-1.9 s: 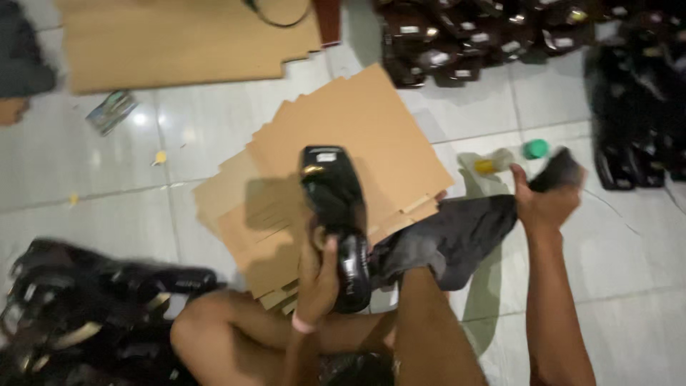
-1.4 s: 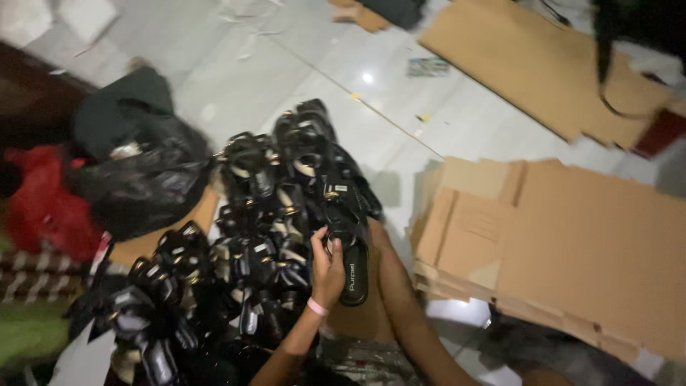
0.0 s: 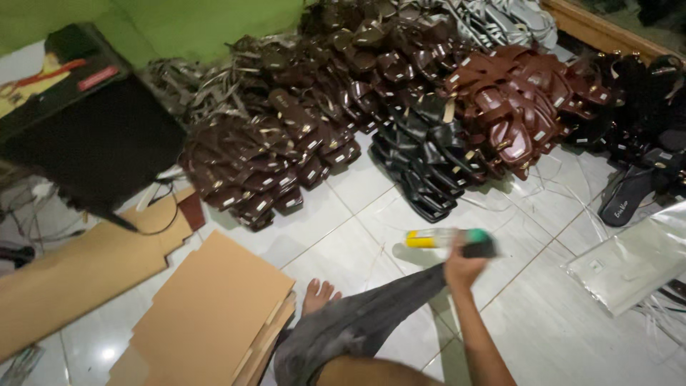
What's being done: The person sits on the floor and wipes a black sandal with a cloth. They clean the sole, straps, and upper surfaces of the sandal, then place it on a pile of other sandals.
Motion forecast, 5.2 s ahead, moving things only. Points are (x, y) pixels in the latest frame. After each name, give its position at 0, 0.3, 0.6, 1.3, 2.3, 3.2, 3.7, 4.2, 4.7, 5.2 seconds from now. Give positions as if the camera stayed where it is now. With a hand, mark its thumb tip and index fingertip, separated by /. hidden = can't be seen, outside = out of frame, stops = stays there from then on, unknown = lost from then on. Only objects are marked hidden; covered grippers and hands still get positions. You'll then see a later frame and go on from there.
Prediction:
dark grey cloth: (359, 316) (371, 314) (419, 337) (413, 336) (371, 372) outside outside outside outside outside
black sandal: hidden hidden (460, 142) (468, 126) outside (177, 383) (198, 373) outside outside outside
black sandal: hidden hidden (437, 135) (455, 125) outside outside stops
plastic bottle with green cap: (445, 238) (421, 234) (432, 267) stops
left hand: (315, 276)/(319, 280) (327, 264)/(331, 263) (441, 165)/(417, 170) (484, 139)/(451, 153) outside outside/(164, 368) (221, 375)/(205, 356) outside/(202, 368) outside/(215, 371) outside/(212, 380)
right hand: (460, 237)/(466, 240) (412, 240)/(426, 230) (482, 303)/(489, 300) (462, 304)/(473, 301) (452, 348)/(466, 341) (289, 365)/(292, 358) (254, 385)/(254, 370) outside outside/(232, 385) outside

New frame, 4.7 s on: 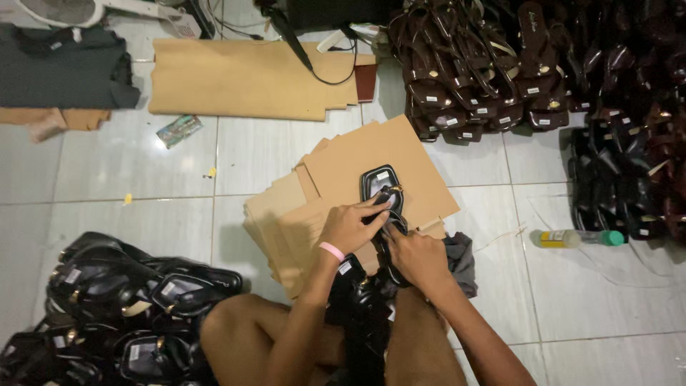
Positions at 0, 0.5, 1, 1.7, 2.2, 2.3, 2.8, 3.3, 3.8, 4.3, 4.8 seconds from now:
dark grey cloth: (450, 261) (447, 256) (434, 266) (434, 273) (431, 263) (438, 260) (450, 240) (452, 249) (432, 243) (438, 238) (435, 237)
left hand: (386, 216)/(388, 205) (390, 226)/(393, 210) (372, 250)/(391, 243) (373, 253)/(392, 247) (396, 245)/(402, 239) (395, 244)/(404, 237) (392, 246)/(404, 238) (396, 253)/(398, 221) (388, 258)/(363, 201) (409, 242)/(363, 191) (407, 253)/(386, 200)
right hand: (387, 239)/(390, 225) (397, 256)/(397, 248) (407, 226)/(411, 226) (401, 234)/(407, 229) (381, 196)/(390, 199) (386, 194)/(396, 200) (411, 169)/(424, 189) (396, 195)/(400, 195) (406, 250)/(418, 226) (432, 239)/(435, 231) (429, 253)/(429, 246)

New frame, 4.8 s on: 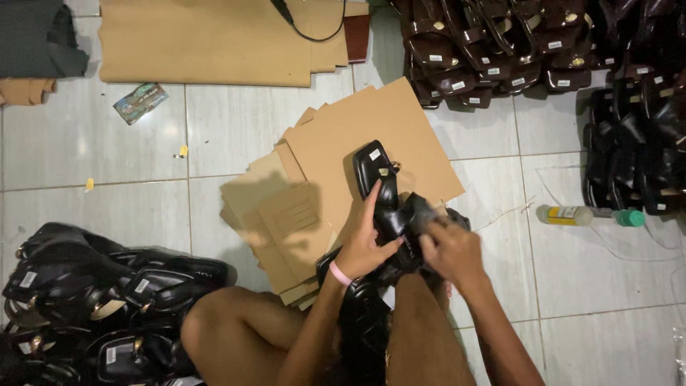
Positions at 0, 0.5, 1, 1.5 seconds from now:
dark grey cloth: (431, 220) (419, 235) (415, 229) (420, 232)
black sandal: (387, 206) (388, 202) (398, 200) (408, 198)
left hand: (401, 242)/(378, 182) (410, 244)/(384, 178) (405, 247)/(356, 183) (395, 233)/(352, 181)
right hand: (424, 237)/(425, 229) (410, 256)/(411, 248) (414, 248)/(421, 247) (425, 253)/(427, 246)

